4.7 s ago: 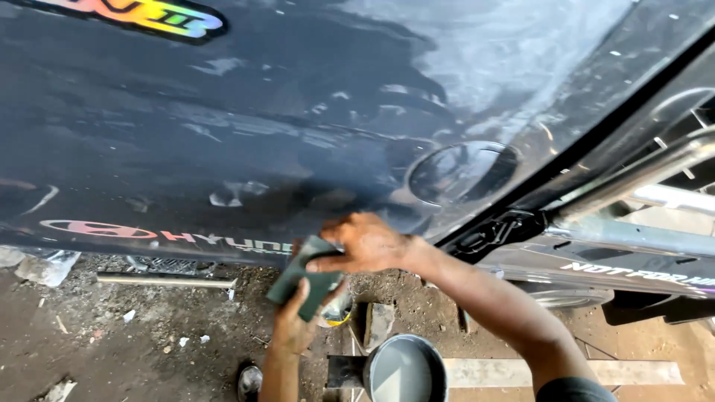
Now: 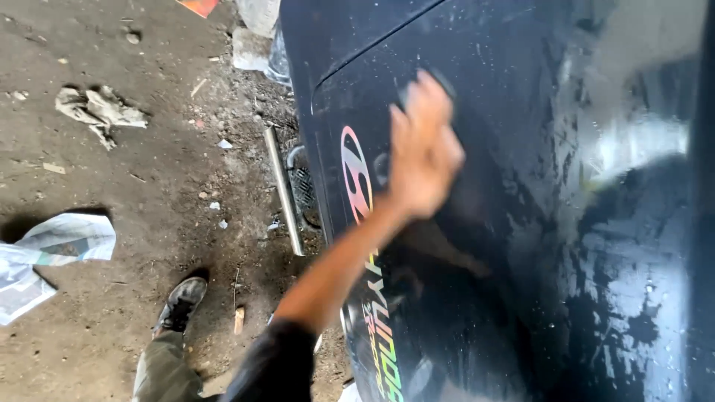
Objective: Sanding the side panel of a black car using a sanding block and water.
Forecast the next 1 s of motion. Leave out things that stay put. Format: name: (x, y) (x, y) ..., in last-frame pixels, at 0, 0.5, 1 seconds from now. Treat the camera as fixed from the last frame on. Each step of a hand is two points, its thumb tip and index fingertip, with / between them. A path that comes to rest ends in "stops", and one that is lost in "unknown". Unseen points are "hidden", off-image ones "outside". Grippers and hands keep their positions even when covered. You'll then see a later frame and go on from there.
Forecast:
left hand: (451, 138)/(437, 94) (382, 77)/(361, 50) (370, 93)/(346, 70)

